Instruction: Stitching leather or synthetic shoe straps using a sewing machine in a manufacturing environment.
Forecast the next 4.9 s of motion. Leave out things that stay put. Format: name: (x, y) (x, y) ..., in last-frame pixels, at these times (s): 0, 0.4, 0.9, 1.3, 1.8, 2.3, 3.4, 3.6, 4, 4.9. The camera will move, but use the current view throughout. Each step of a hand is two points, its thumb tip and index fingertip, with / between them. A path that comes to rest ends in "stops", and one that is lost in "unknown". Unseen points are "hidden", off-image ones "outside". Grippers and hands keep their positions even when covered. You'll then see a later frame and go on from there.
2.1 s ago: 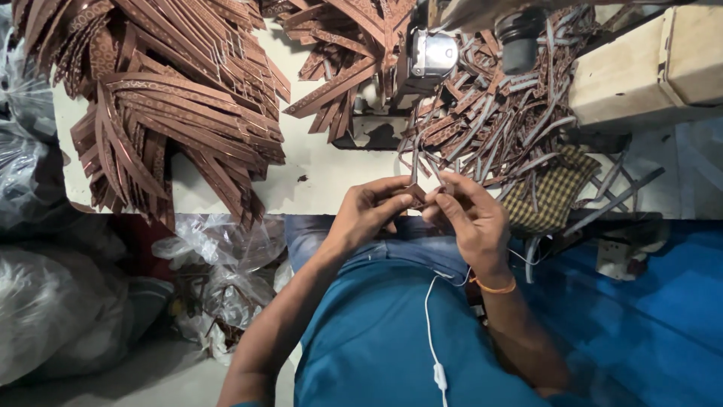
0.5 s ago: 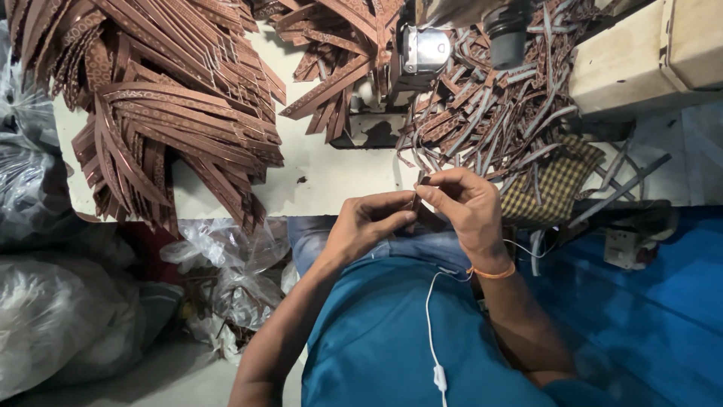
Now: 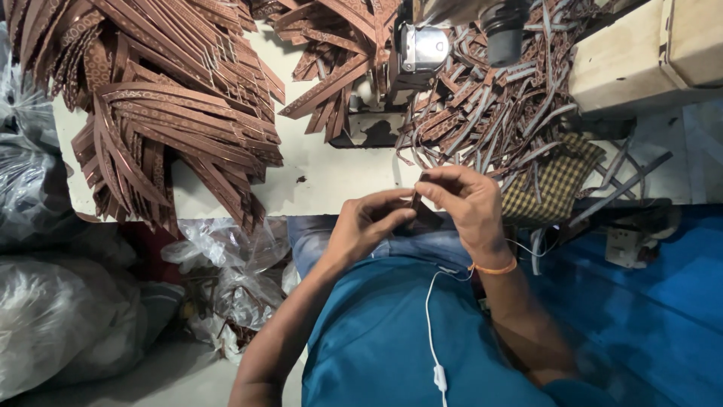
brown V-shaped strap: (416, 203) (420, 205) (421, 208) (420, 207) (404, 186) (406, 164) (403, 72) (406, 71) (398, 75) (402, 62)
thin gray-backed strip: (420, 184) (421, 177) (419, 177) (418, 176) (403, 169) (406, 149) hidden hidden hidden hidden
left hand: (408, 213)/(412, 196) (407, 211)/(407, 203) (409, 213)/(406, 202) (408, 210)/(404, 203) (400, 190)/(392, 178) (403, 167)/(400, 155) (400, 68)/(391, 56) (400, 66)/(391, 53) (388, 63)/(391, 50) (400, 61)/(384, 18)
right hand: (426, 186)/(427, 172) (428, 168)/(431, 156) (428, 161)/(430, 153) (426, 161)/(429, 152) (414, 192)/(413, 184) (410, 190)/(414, 141) (408, 92)/(413, 45) (409, 89)/(411, 42) (409, 85)/(407, 67) (428, 81)/(415, 58)

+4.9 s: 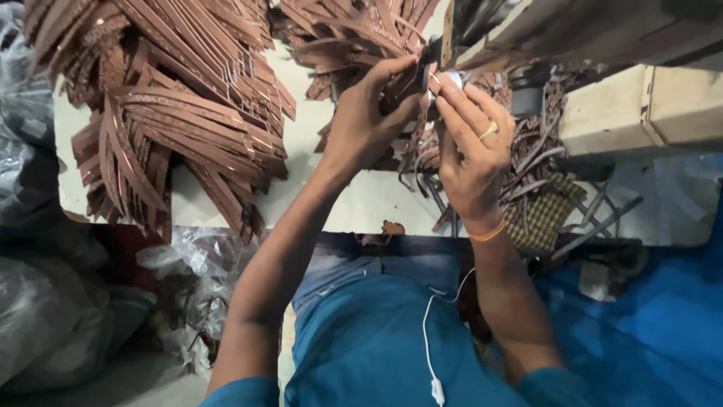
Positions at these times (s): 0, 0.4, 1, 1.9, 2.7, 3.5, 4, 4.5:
brown V-shaped strap: (425, 99) (427, 98) (428, 100) (418, 92) (399, 60) (398, 82) hidden hidden
bunch of stitched brown straps: (352, 43) (352, 43) (352, 43) (352, 43) (358, 54) (383, 26) (362, 46) (357, 65)
left hand: (423, 98)/(411, 58) (421, 98)/(415, 57) (431, 139)/(427, 114) (400, 100)/(406, 84) (419, 101)/(413, 69) (398, 41)/(389, 38) (363, 133)/(363, 93) (385, 175)/(387, 152)
right hand: (448, 119)/(440, 99) (447, 121)/(441, 101) (470, 129)/(471, 115) (466, 121)/(454, 100) (482, 150)/(484, 124) unknown

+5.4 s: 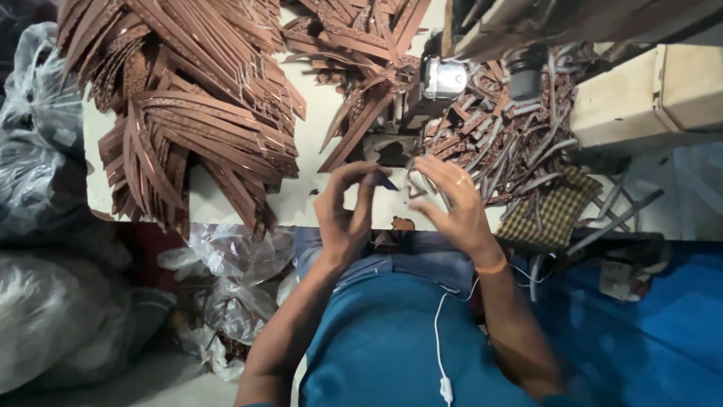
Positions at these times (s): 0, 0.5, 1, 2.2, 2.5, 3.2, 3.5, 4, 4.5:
brown V-shaped strap: (147, 103) (147, 103) (144, 99) (428, 197) (425, 196) (418, 183) (424, 209) (429, 215) (429, 219)
thin gray-backed strip: (410, 184) (422, 180) (418, 185) (414, 180) (412, 178) (410, 185) (429, 195) (427, 192) (430, 197)
left hand: (373, 176)/(374, 169) (170, 137)/(171, 136) (146, 100)/(130, 99) (410, 194)/(412, 180) (408, 191)/(414, 180) (402, 183)/(409, 170) (416, 211)/(425, 197) (422, 223)/(423, 202) (423, 227)/(424, 212)
right hand: (423, 196)/(418, 171) (420, 197)/(409, 187) (419, 199)/(419, 188) (425, 209)/(421, 187) (423, 212)/(418, 191) (428, 244)/(419, 231) (437, 212)/(429, 201) (437, 194)/(433, 186) (437, 193)/(440, 181)

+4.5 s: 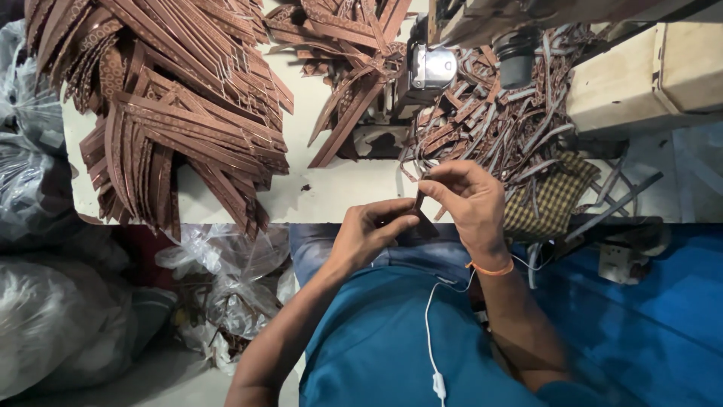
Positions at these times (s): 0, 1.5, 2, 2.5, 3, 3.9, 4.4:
brown V-shaped strap: (420, 213) (426, 219) (424, 217) (407, 176) (407, 92) (409, 82) (412, 79)
thin gray-backed strip: (420, 190) (425, 188) (422, 187) (418, 154) hidden hidden hidden
left hand: (414, 221)/(415, 205) (417, 227)/(410, 215) (413, 218)/(407, 210) (413, 165)/(403, 150) (412, 85)/(403, 72) (406, 78)/(400, 59) (407, 85)/(397, 62)
right hand: (427, 186)/(430, 174) (430, 169)/(431, 160) (433, 165)/(434, 155) (417, 184)/(428, 159) (424, 118)/(420, 71) (422, 112)/(415, 83) (413, 115)/(411, 111)

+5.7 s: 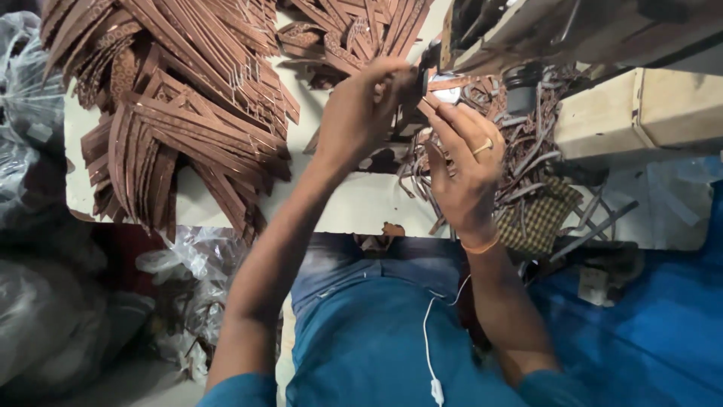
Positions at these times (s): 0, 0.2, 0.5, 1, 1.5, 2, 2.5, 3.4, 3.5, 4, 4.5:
brown V-shaped strap: (424, 90) (421, 88) (415, 91) (414, 99) (407, 63) (412, 61) (399, 82) hidden hidden hidden hidden
brown V-shaped strap: (133, 104) (133, 104) (133, 104) (133, 104) (133, 104) (133, 104) (133, 104) (133, 104) (133, 104) (133, 104) (136, 118)
thin gray-backed strip: hidden hidden hidden hidden hidden hidden hidden (383, 200) (390, 200) (386, 215) (403, 206)
bunch of stitched brown straps: (359, 40) (359, 40) (359, 40) (362, 74) (362, 59) (374, 50) (382, 49) (362, 89) stops
left hand: (404, 82)/(401, 79) (404, 93)/(408, 96) (398, 102)/(404, 94) (429, 145)/(416, 114) (430, 126)/(416, 86) (413, 74)/(420, 87) (382, 76)/(383, 73) (375, 185)/(374, 175) (382, 189)/(382, 177) (373, 197)/(378, 190) (132, 123)/(114, 118)
right hand: (427, 142)/(432, 116) (441, 134)/(431, 113) (447, 132)/(432, 110) (458, 131)/(457, 112) (515, 143)/(522, 124) unknown

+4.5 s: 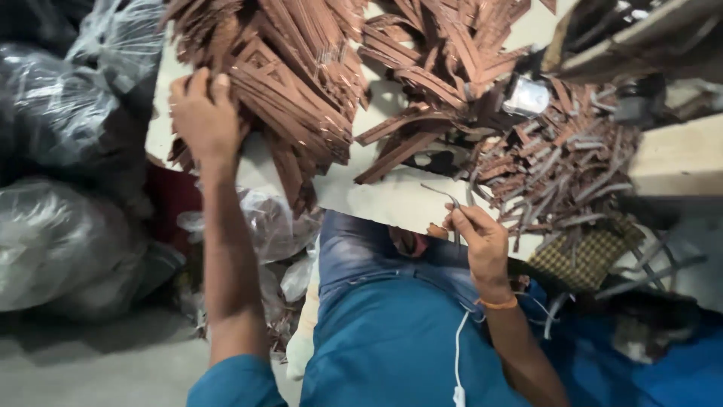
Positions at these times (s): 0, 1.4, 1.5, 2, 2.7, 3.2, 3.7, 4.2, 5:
brown V-shaped strap: (224, 77) (476, 217) (473, 211) (472, 206) (475, 230) (471, 233) (470, 235) (478, 241) (466, 216)
thin gray-backed strip: (453, 206) (468, 208) (466, 205) (467, 217) (481, 212) (480, 214) (479, 216) (486, 218) (475, 201)
left hand: (221, 79)/(207, 72) (463, 211)/(468, 201) (463, 203)/(468, 194) (460, 204)/(465, 196) (466, 238)/(471, 225) (461, 245)/(467, 226) (460, 247)/(469, 225) (464, 237)/(465, 230) (462, 221)/(458, 211)
right hand: (458, 214)/(450, 208) (469, 227)/(465, 213) (467, 230)/(467, 216) (480, 253)/(474, 240) (490, 222)/(490, 214) (483, 222)/(492, 207) (482, 224)/(497, 201) (497, 204)/(519, 185) (480, 221)/(488, 198)

